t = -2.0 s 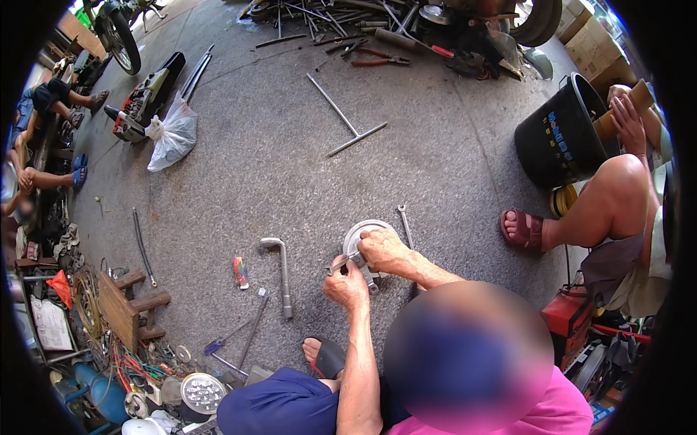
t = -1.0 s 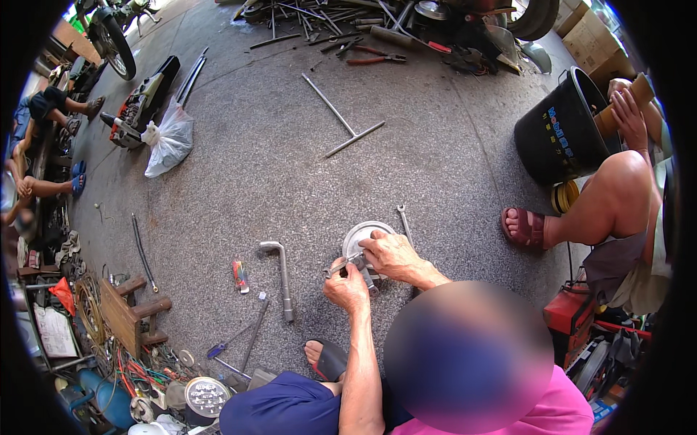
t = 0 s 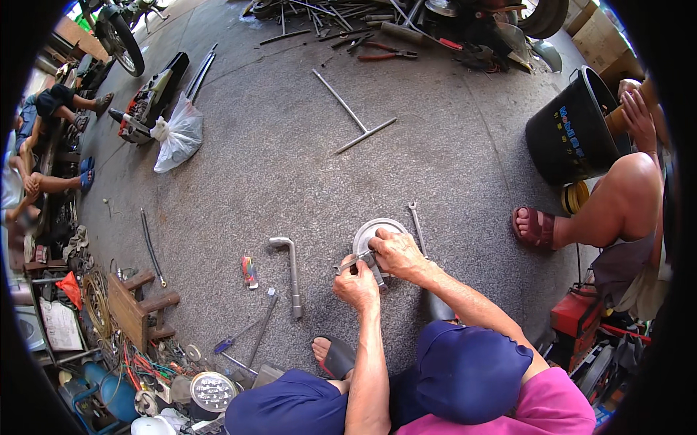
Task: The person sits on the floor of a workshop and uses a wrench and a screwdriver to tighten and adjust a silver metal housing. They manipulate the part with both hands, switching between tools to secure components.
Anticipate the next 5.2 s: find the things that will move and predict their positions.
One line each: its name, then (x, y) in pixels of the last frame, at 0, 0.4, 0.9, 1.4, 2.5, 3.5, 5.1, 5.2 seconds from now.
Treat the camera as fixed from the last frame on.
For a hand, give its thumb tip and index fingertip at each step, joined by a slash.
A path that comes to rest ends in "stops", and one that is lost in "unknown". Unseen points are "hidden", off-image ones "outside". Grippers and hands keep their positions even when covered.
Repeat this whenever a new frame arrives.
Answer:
short metal wrench: (348, 264) (348, 264) (348, 264) (348, 263) (348, 264) (333, 276) stops
long combination wrench: (420, 235) (420, 235) (420, 235) (420, 235) (420, 235) (439, 218) (439, 231) (437, 233)
small metal nut: hidden hidden hidden hidden (393, 227) (401, 209) stops
left hand: (357, 263)/(354, 256) (357, 263)/(354, 255) (357, 263)/(353, 255) (357, 262)/(353, 255) (357, 262)/(353, 256) (344, 279)/(338, 280) (344, 272)/(343, 276) (345, 269)/(344, 276)
right hand: (377, 254)/(374, 247) (377, 254)/(375, 246) (376, 253)/(375, 248) (376, 253)/(375, 249) (392, 232)/(393, 225) (428, 221)/(436, 219) (438, 243)/(443, 242) (436, 245)/(441, 243)

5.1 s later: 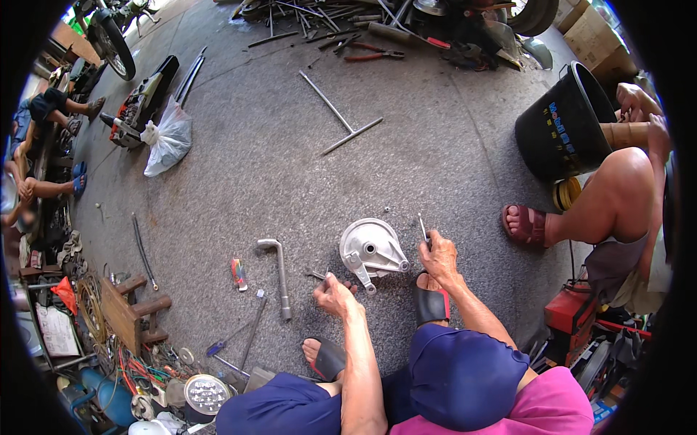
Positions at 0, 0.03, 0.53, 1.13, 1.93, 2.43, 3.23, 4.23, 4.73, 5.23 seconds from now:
silver round brake housing with lever: (370, 248) (370, 248) (364, 250) (364, 252) (363, 249) (364, 250) (376, 237) (354, 257) stops
long combination wrench: (424, 231) (421, 233) (406, 237) (398, 242) stops
short metal bolt: (327, 278) (327, 278) (322, 272) (314, 243) stops
left hand: (329, 274)/(328, 279) (330, 272)/(330, 278) (344, 260)/(354, 272) (346, 262)/(352, 273) (351, 261)/(358, 268) (346, 263)/(356, 271) (394, 260)/(388, 258) (331, 275)/(319, 273) (330, 259)/(330, 272) (336, 258)/(334, 269)
right hand: (423, 243)/(428, 241) (421, 245)/(426, 243) (398, 252)/(409, 251) (382, 271)/(395, 276) (381, 267)/(393, 272) (380, 269)/(395, 272) (393, 261)/(394, 267) (360, 295)/(375, 290) (345, 282)/(353, 225) (349, 281)/(356, 226)

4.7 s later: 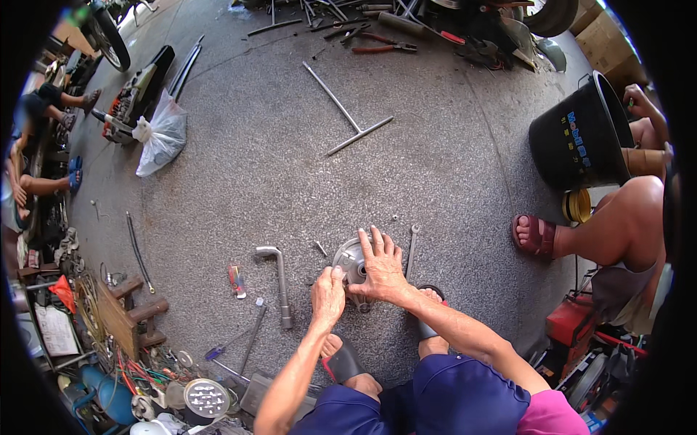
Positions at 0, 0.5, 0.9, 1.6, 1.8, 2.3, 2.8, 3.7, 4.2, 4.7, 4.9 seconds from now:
silver round brake housing with lever: (359, 264) (359, 264) (358, 266) (362, 264) (358, 264) (363, 267) (364, 266) (359, 279) stops
blue-handled screwdriver: (225, 345) (225, 345) (225, 345) (228, 341) (243, 338) (319, 318) (412, 291) (385, 306) (383, 302) stops
left hand: (338, 266)/(338, 278) (345, 266)/(342, 276) (322, 273)/(322, 279) (238, 354)/(230, 348) (227, 344)/(223, 337) (315, 317)/(312, 314) (356, 291)/(331, 268) (361, 304)/(342, 299) (361, 304)/(342, 302) (337, 301)/(344, 310) (339, 301)/(345, 310)
right hand: (352, 289)/(364, 231) (357, 289)/(367, 231) (360, 283)/(372, 224) (358, 286)/(371, 226) (358, 285)/(372, 226) (347, 341)/(340, 319) (421, 310)/(427, 298) (399, 324)/(410, 311) (400, 316)/(408, 304) stops

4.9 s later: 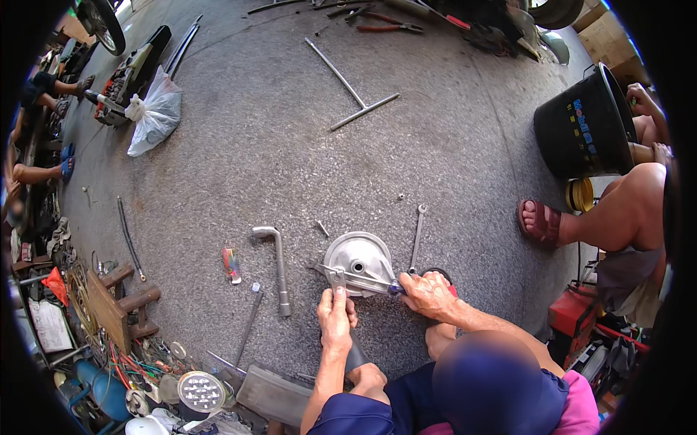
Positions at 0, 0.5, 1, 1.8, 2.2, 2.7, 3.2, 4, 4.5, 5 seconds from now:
blue-handled screwdriver: (382, 285) (383, 287) (379, 284) (381, 286) (383, 290) (381, 246) (379, 258) (377, 261) (387, 289) (379, 288)
left hand: (340, 288)/(347, 297) (345, 294)/(352, 299) (342, 298)/(349, 293) (349, 294)/(351, 288) (351, 295)/(351, 291) (343, 291)/(345, 289) (333, 285)/(337, 281) (328, 275)/(324, 269) (331, 290)/(320, 284) (332, 293)/(321, 287)
right hand: (405, 301)/(412, 288) (405, 307)/(411, 294) (405, 307)/(412, 293) (405, 302)/(410, 290) (405, 308)/(409, 294) (371, 275)/(393, 266) (364, 285)/(371, 286) (370, 286)/(382, 289) (399, 308)/(416, 295) (421, 311)/(418, 280)

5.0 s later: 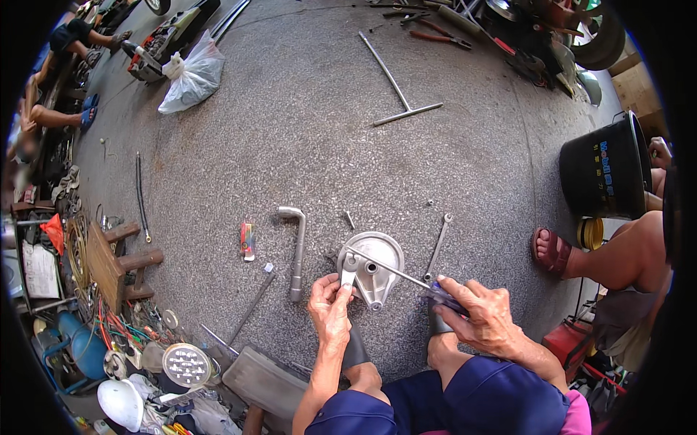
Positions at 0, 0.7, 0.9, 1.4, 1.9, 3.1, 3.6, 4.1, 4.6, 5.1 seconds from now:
silver round brake housing with lever: (371, 263) (368, 262) (369, 261) (364, 261) (364, 259) (364, 261) (362, 259) (360, 260) stops
blue-handled screwdriver: (416, 282) (403, 291) (402, 290) (399, 282) (410, 264) (388, 302) (386, 282) (388, 301) (385, 298) (379, 296)
left hand: (348, 285)/(337, 277) (348, 285)/(340, 276) (348, 286)/(340, 277) (348, 285)/(343, 274) (348, 281)/(354, 276) (339, 273)/(334, 263) (332, 275)/(331, 265) (326, 268)/(334, 278) (327, 272)/(333, 283) (327, 278)/(330, 289)
right hand: (439, 314)/(442, 283) (433, 316)/(427, 293) (428, 317)/(419, 295) (430, 311)/(422, 285) (434, 301)/(443, 278) (399, 330)/(410, 322) (401, 306)/(407, 296) (405, 328)/(414, 315) (405, 322)/(407, 308) (395, 322)/(399, 310)

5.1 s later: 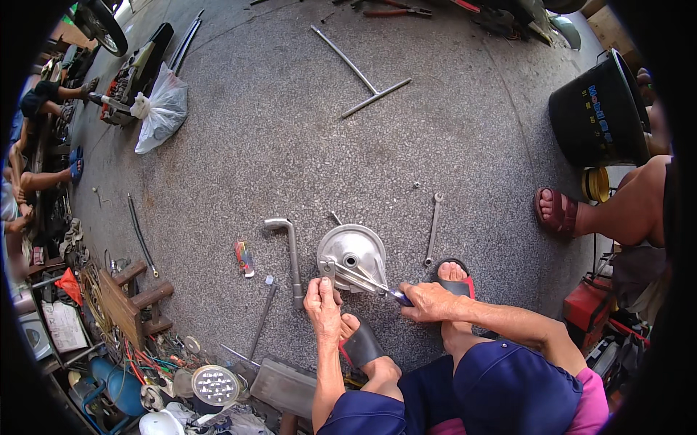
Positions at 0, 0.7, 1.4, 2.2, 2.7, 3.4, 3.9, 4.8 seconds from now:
silver round brake housing with lever: (352, 257) (352, 257) (350, 257) (345, 259) (338, 263) (344, 260) stops
blue-handled screwdriver: (384, 289) (375, 284) (375, 286) (369, 288) (381, 285) (360, 301) (340, 292) (401, 259)
left hand: (327, 282)/(332, 291) (324, 280)/(332, 289) (323, 278)/(340, 295) (314, 287)/(334, 298) (319, 291)/(332, 299) (323, 295)/(331, 290) (322, 296)/(330, 288) (332, 280)/(316, 271)
right hand: (405, 313)/(407, 300) (394, 308)/(402, 295) (392, 308)/(400, 294) (387, 311)/(395, 296) (403, 306)/(416, 283) (389, 328)/(380, 304) (361, 315)/(359, 292) (430, 242)/(440, 246)

